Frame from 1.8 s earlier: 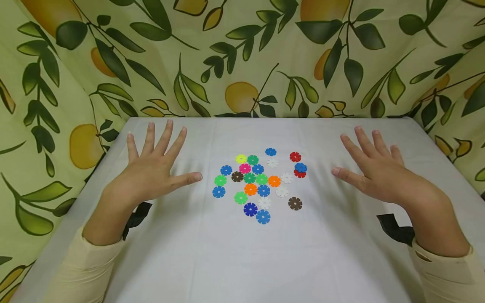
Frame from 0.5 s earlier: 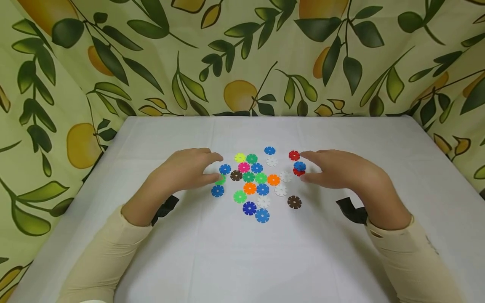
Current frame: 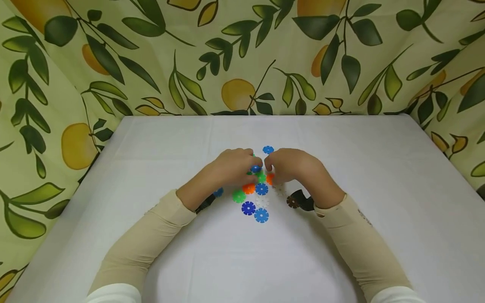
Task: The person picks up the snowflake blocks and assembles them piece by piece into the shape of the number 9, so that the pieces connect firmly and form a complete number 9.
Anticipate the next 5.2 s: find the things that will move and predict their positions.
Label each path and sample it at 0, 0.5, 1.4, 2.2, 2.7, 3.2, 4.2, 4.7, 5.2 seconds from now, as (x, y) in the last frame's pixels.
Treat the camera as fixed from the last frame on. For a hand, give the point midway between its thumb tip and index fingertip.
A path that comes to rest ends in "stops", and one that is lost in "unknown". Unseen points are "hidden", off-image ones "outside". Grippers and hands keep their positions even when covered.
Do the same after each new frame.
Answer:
light green snowflake block: (261, 178) (261, 178) (261, 179) (254, 144) (253, 141) (257, 146) (251, 145) (237, 157) (235, 156)
orange snowflake block: (271, 179) (271, 179) (270, 179) (273, 141) (271, 140) (269, 143) (265, 141) (251, 152) (247, 153)
left hand: (261, 176) (261, 178) (261, 178) (252, 149) (252, 148) (254, 150) (255, 148) (258, 157) (254, 161)
right hand: (275, 179) (276, 175) (274, 180) (277, 140) (274, 139) (272, 143) (269, 138) (259, 147) (256, 149)

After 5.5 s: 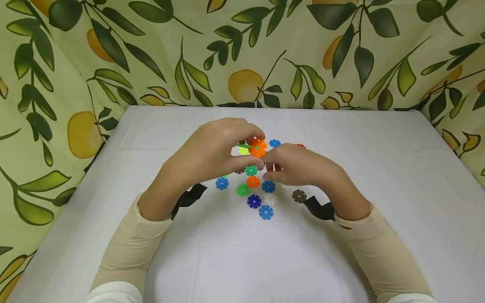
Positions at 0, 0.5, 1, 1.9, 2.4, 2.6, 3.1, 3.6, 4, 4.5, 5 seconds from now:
light green snowflake block: (244, 146) (245, 147) (246, 146) (241, 146) (237, 137) (238, 139) (236, 139) (235, 139) (234, 140) (235, 142) (239, 143)
orange snowflake block: (258, 148) (261, 146) (260, 146) (257, 148) (252, 140) (254, 142) (253, 140) (250, 139) (250, 140) (251, 143) (253, 143)
orange snowflake block: (253, 182) (253, 182) (253, 182) (262, 183) (271, 140) (269, 140) (268, 136) (261, 133) (260, 136) stops
blue snowflake block: (268, 186) (267, 186) (268, 187) (231, 199) stops
left hand: (263, 155) (266, 152) (265, 151) (261, 152) (259, 145) (260, 146) (259, 145) (258, 144) (257, 146) (259, 151) (260, 151)
right hand: (265, 176) (268, 187) (271, 186) (262, 189) (273, 145) (272, 144) (269, 143) (271, 135) stops

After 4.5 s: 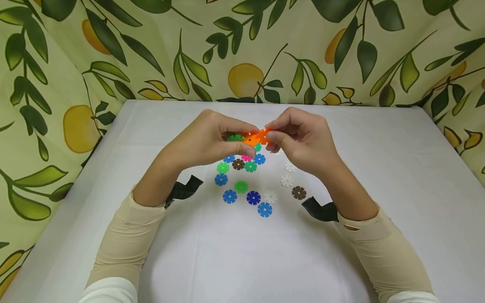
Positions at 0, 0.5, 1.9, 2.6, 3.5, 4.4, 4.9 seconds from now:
light green snowflake block: (235, 138) (238, 140) hidden (255, 147) (258, 155) (260, 159) (255, 160)
orange snowflake block: (251, 140) (253, 140) hidden (258, 140) (256, 144) (260, 149) (257, 150)
blue snowflake block: hidden hidden (304, 155) (303, 156) (285, 126) (278, 123) (278, 125)
left hand: (259, 147) (261, 148) (265, 144) (265, 132) (258, 128) (262, 130) (265, 134)
right hand: (271, 135) (270, 135) (308, 159) (308, 159) (287, 130) (281, 126) (282, 128)

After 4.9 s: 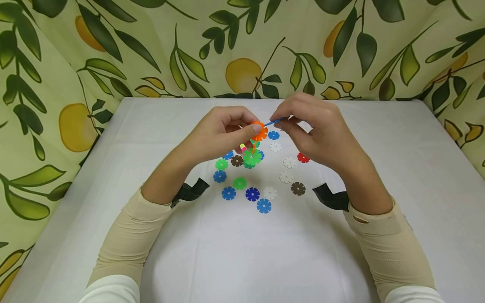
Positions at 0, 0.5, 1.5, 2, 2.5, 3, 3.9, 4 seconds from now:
light green snowflake block: (252, 157) (244, 157) (255, 165) (229, 146) (242, 140) (265, 131) hidden hidden
orange snowflake block: (254, 146) (248, 146) (254, 153) (230, 140) (239, 137) (253, 125) hidden hidden
orange snowflake block: (259, 131) (254, 131) (255, 139) (231, 122) (236, 120) (244, 117) (233, 122) (234, 124)
blue snowflake block: (275, 121) (264, 127) (263, 125) (245, 116) (247, 115) (243, 111) (249, 115) (249, 118)
blue snowflake block: (229, 193) (229, 193) (229, 193) (229, 193) (226, 192) (262, 170) (267, 130) (270, 123)
left hand: (262, 131) (259, 130) (265, 131) (251, 122) (252, 120) (251, 115) (254, 119) (255, 122)
right hand: (279, 124) (276, 124) (264, 126) (253, 159) (231, 204) (262, 178) (270, 135) (275, 127)

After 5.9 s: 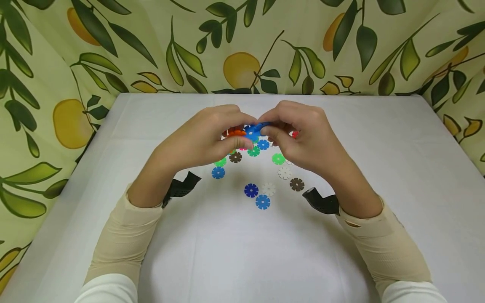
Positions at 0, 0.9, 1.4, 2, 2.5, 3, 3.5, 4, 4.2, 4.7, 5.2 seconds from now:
light green snowflake block: hidden (245, 146) (246, 152) (251, 158) (238, 166) (234, 170) (223, 173) (222, 178) (224, 179) (223, 175) (251, 169)
orange snowflake block: hidden (242, 139) (241, 143) (247, 149) (237, 155) (232, 162) (224, 168) (222, 171) (223, 173) (223, 169) (246, 161)
orange snowflake block: (236, 133) (236, 124) (240, 133) (240, 138) (238, 144) hidden hidden hidden hidden hidden (240, 151)
blue snowflake block: (252, 133) (245, 114) (245, 115) hidden hidden hidden (239, 135) (234, 136) (235, 138) (233, 134) (231, 129)
blue snowflake block: (261, 126) (252, 106) (249, 101) (247, 107) (253, 117) (249, 120) (246, 126) (243, 127) (244, 128) (242, 124) (245, 121)
light green snowflake block: (278, 158) (278, 158) (277, 158) (267, 135) (269, 118) (259, 120) (250, 127) (247, 127) (247, 129) (245, 124) (252, 120)
left hand: (257, 138) (251, 119) (254, 105) (249, 117) (252, 126) (257, 128) (258, 129) (263, 118) (262, 123) (259, 124) (265, 125)
right hand: (264, 129) (276, 157) (282, 158) (275, 137) (280, 121) (270, 123) (263, 126) (268, 126) (268, 126) (260, 125) (264, 117)

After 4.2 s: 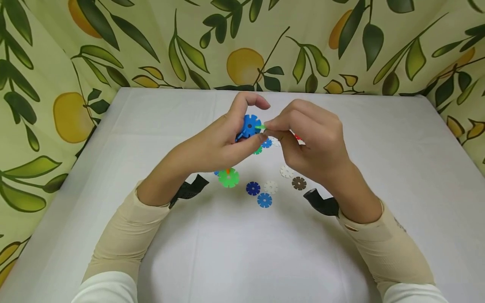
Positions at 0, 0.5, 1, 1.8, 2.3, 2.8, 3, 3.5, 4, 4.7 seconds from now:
light green snowflake block: (228, 178) (228, 173) (256, 168) (247, 156) (248, 157) (247, 154) (246, 154) (243, 151) hidden hidden
orange snowflake block: (228, 171) (228, 167) (250, 160) (240, 150) (241, 150) (240, 147) (240, 147) (239, 148) hidden hidden
orange snowflake block: hidden hidden (245, 149) (235, 142) (232, 140) (233, 141) (234, 142) hidden hidden hidden
blue snowflake block: (240, 136) (239, 132) (236, 127) (233, 120) hidden hidden hidden hidden (227, 125) (228, 125)
blue snowflake block: (251, 126) (248, 122) (251, 118) (238, 116) (235, 112) (236, 117) (236, 117) (238, 124) (238, 122) (238, 120)
light green snowflake block: (261, 127) (257, 122) (263, 117) (253, 113) (250, 107) (251, 113) (251, 114) (253, 121) stops
white snowflake block: (271, 188) (271, 188) (271, 188) hidden hidden hidden (274, 156) (278, 155) (271, 123) (268, 118)
blue snowflake block: (264, 200) (264, 200) (264, 200) (264, 200) (256, 189) (266, 167) stops
left hand: (269, 121) (266, 122) (270, 123) (259, 117) (256, 112) (257, 118) (257, 119) (259, 127) stops
right hand: (275, 124) (267, 123) (271, 115) (260, 192) (254, 196) (265, 172) (272, 166) (279, 158) (275, 125) (272, 123)

